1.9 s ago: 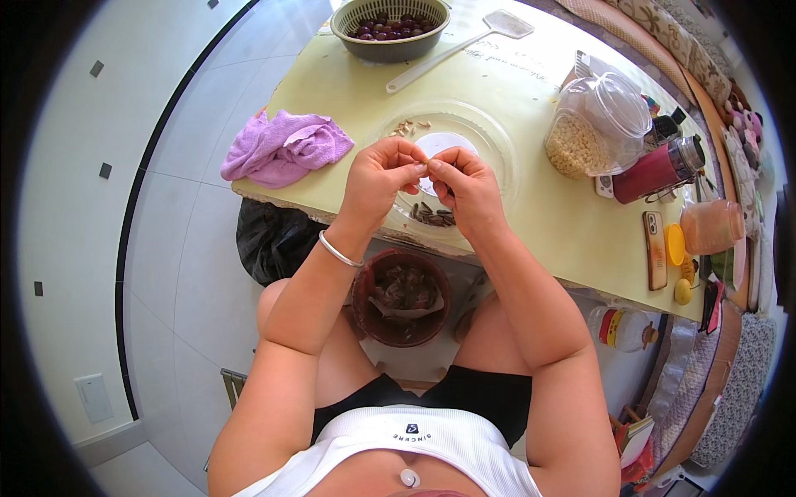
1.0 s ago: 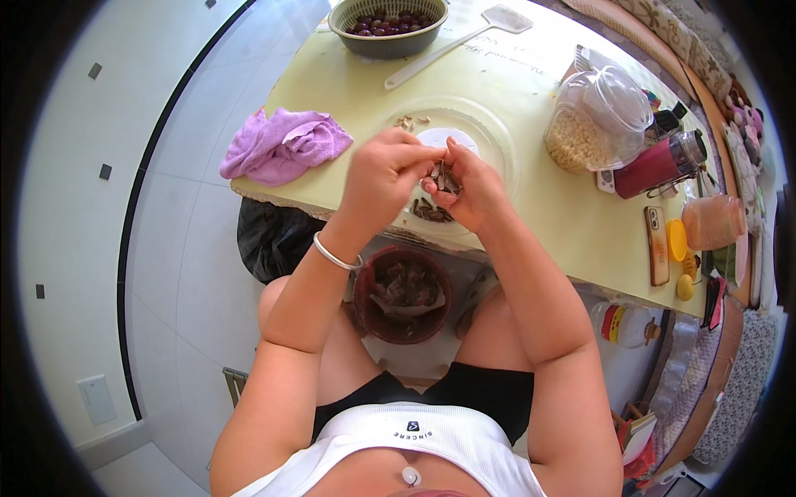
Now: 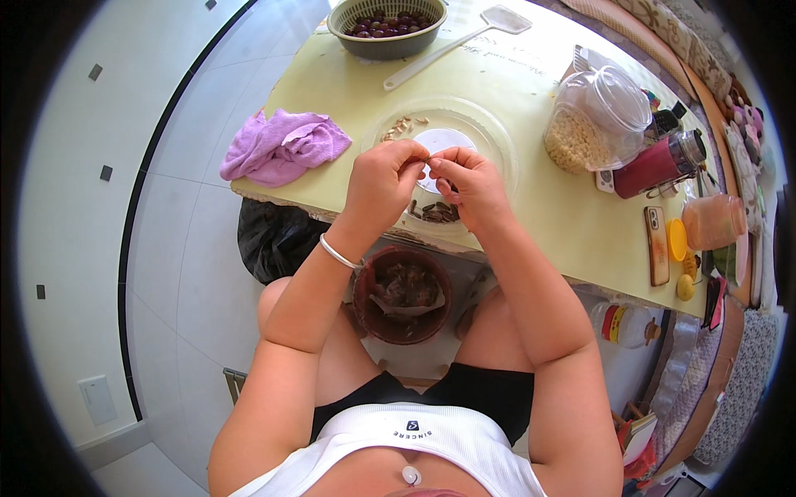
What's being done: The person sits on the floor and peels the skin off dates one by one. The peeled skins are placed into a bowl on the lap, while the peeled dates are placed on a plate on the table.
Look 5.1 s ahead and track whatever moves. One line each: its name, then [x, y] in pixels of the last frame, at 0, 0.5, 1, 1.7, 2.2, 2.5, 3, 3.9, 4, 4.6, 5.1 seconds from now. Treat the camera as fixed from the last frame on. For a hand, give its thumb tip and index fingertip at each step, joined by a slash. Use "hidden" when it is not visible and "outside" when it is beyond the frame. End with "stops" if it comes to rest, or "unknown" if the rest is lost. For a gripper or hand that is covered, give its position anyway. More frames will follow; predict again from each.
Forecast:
handful of sunflower seed shells: [451, 185] [454, 181] hidden hidden hidden [456, 185] [457, 180] [459, 173] [455, 174] [422, 242] hidden
sunflower seed: [428, 162] [428, 162] [426, 162] [424, 164] [424, 166] [419, 160] [425, 172] [383, 142] hidden hidden hidden
left hand: [417, 164]/[424, 156] [417, 162]/[425, 150] [418, 162]/[424, 148] [419, 177]/[425, 172] [422, 173]/[424, 158] [417, 164]/[418, 153] [424, 174]/[425, 167] [378, 141]/[373, 137] [380, 140]/[376, 137] [396, 165]/[403, 149] [414, 207]/[415, 197]
right hand: [436, 159]/[435, 162] [445, 151]/[444, 154] [433, 157]/[429, 159] [426, 171]/[431, 173] [431, 166]/[439, 168] [440, 163]/[441, 161] [429, 170]/[433, 172] [455, 156]/[448, 154] [452, 154]/[441, 154] [405, 216]/[401, 240] [387, 312]/[387, 305]

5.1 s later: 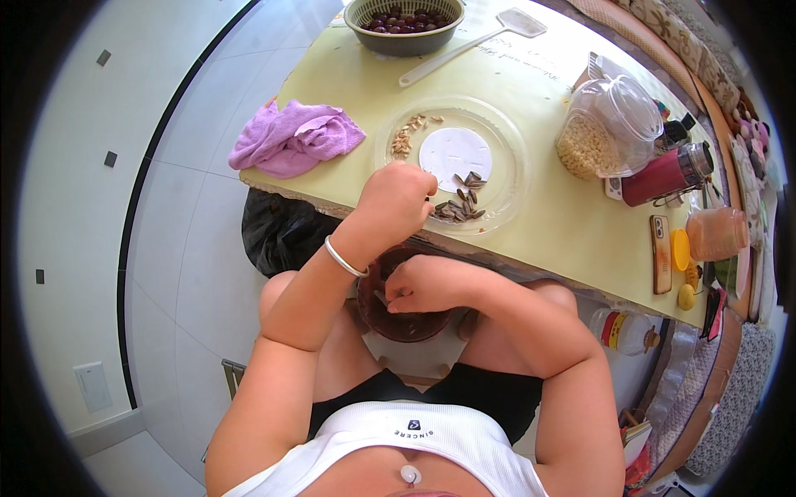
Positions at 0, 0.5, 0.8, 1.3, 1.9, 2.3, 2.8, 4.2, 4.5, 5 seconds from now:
sunflower seed: hidden hidden [443, 162] [445, 166] [442, 162] [440, 165] [429, 147] hidden hidden hidden
left hand: [426, 205]/[427, 195] [429, 176]/[429, 170] [433, 163]/[434, 154] [439, 176]/[444, 163] [439, 166]/[439, 154] [432, 155]/[433, 148] [422, 148]/[422, 144] [437, 209]/[442, 204] [437, 170]/[444, 158] [440, 177]/[444, 164]
right hand: [394, 309]/[394, 302] [473, 150]/[469, 155] [452, 166]/[449, 166] [445, 169]/[445, 173] [450, 164]/[454, 169] [452, 166]/[450, 162] [448, 168]/[435, 162] [461, 168]/[459, 167] [451, 169]/[449, 171] [444, 169]/[444, 173]

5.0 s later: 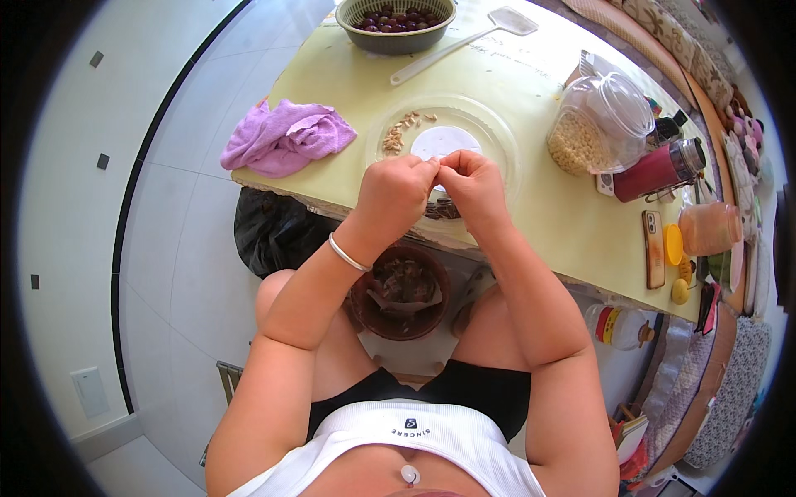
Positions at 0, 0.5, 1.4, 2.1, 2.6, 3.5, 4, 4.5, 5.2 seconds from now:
handful of sunflower seed shells: hidden hidden hidden [491, 152] hidden hidden hidden [440, 182] [492, 158]
left hand: [432, 174]/[435, 162] [433, 174]/[438, 160] [425, 157]/[419, 154] [433, 182]/[441, 173] [421, 163]/[422, 159] [429, 173]/[435, 161] [427, 167]/[430, 156] [429, 164]/[431, 158] [445, 183]/[448, 175]
right hand: [436, 167]/[436, 170] [441, 166]/[444, 168] [452, 163]/[434, 158] [495, 135]/[483, 133] [440, 164]/[438, 163] [437, 167]/[442, 172] [441, 166]/[445, 168] [448, 165]/[431, 160] [497, 143]/[486, 136]

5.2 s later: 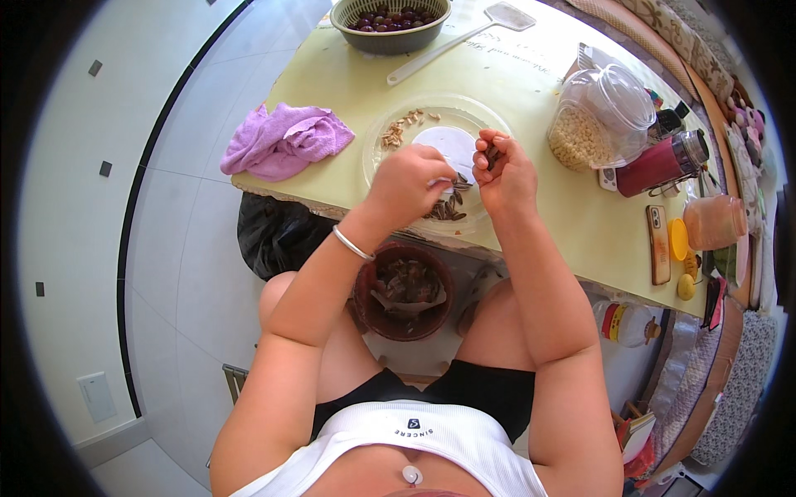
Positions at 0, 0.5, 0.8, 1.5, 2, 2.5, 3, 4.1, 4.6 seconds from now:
handful of sunflower seed shells: [493, 155] [481, 163] hidden hidden hidden [455, 174] [443, 183] [469, 172] hidden
left hand: [445, 182]/[448, 173] [445, 175]/[453, 163] [433, 161]/[439, 149] [429, 170]/[433, 160] [435, 165]/[436, 151] [429, 159]/[434, 151] [421, 156]/[421, 153] [432, 178]/[432, 169] [429, 170]/[434, 160]
right hand: [497, 140]/[486, 134] [478, 143]/[469, 141] [442, 154]/[442, 158] [436, 161]/[440, 169] [443, 159]/[448, 163] [457, 159]/[449, 152] [440, 164]/[426, 158] [459, 150]/[455, 151] [436, 163]/[437, 167]

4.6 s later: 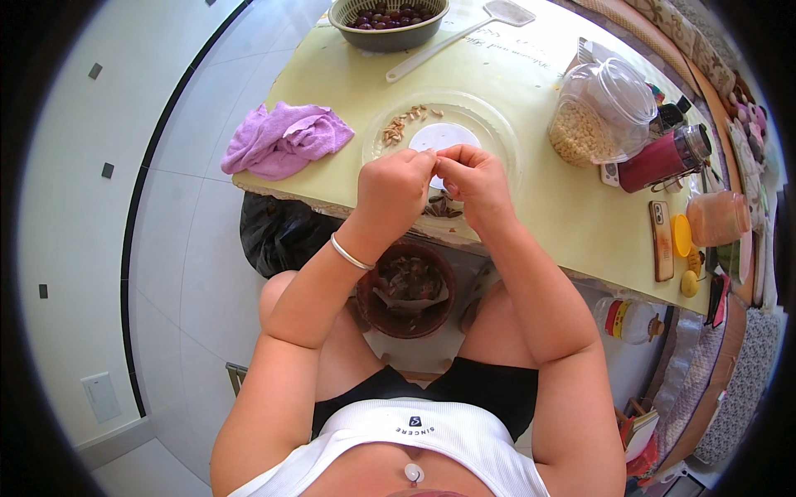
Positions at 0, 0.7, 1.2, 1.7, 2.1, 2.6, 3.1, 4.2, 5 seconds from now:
handful of sunflower seed shells: hidden hidden hidden [469, 159] [451, 172] [483, 161] hidden hidden [460, 169]
sunflower seed: [435, 158] [435, 165] [433, 160] [387, 132] hidden hidden hidden hidden hidden
sunflower seed: hidden hidden hidden hidden hidden hidden [436, 158] [427, 159] [396, 127]
left hand: [429, 167]/[433, 157] [432, 170]/[437, 153] [430, 161]/[430, 151] [381, 131]/[382, 128] [434, 155]/[439, 144] [434, 199]/[435, 191] [429, 161]/[435, 150] [426, 163]/[427, 149] [388, 133]/[389, 125]
right hand: [436, 160]/[437, 164] [441, 161]/[444, 164] [441, 160]/[443, 161] [473, 147]/[465, 140] [456, 137]/[443, 153] [476, 131]/[467, 139] [438, 157]/[440, 160] [436, 161]/[438, 163] [458, 148]/[445, 152]

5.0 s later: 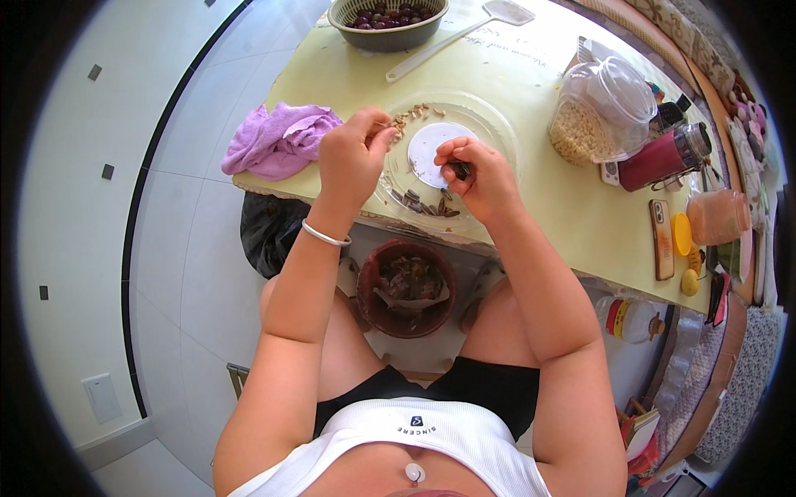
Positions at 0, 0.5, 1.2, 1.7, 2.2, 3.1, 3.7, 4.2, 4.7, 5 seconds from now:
left hand: [389, 133]/[389, 125] [411, 195]/[413, 188] [425, 159]/[431, 148] [427, 167]/[433, 157] [427, 164]/[428, 151] [422, 163]/[418, 153] [414, 179]/[415, 171] [429, 164]/[433, 152] [428, 167]/[433, 153] [429, 161]/[428, 147]
right hand: [458, 148]/[446, 152] [464, 139]/[451, 148] [436, 155]/[435, 158] [437, 162]/[436, 166] [438, 160]/[443, 161] [442, 147]/[429, 160] [445, 148]/[441, 154] [437, 157]/[439, 163] stops

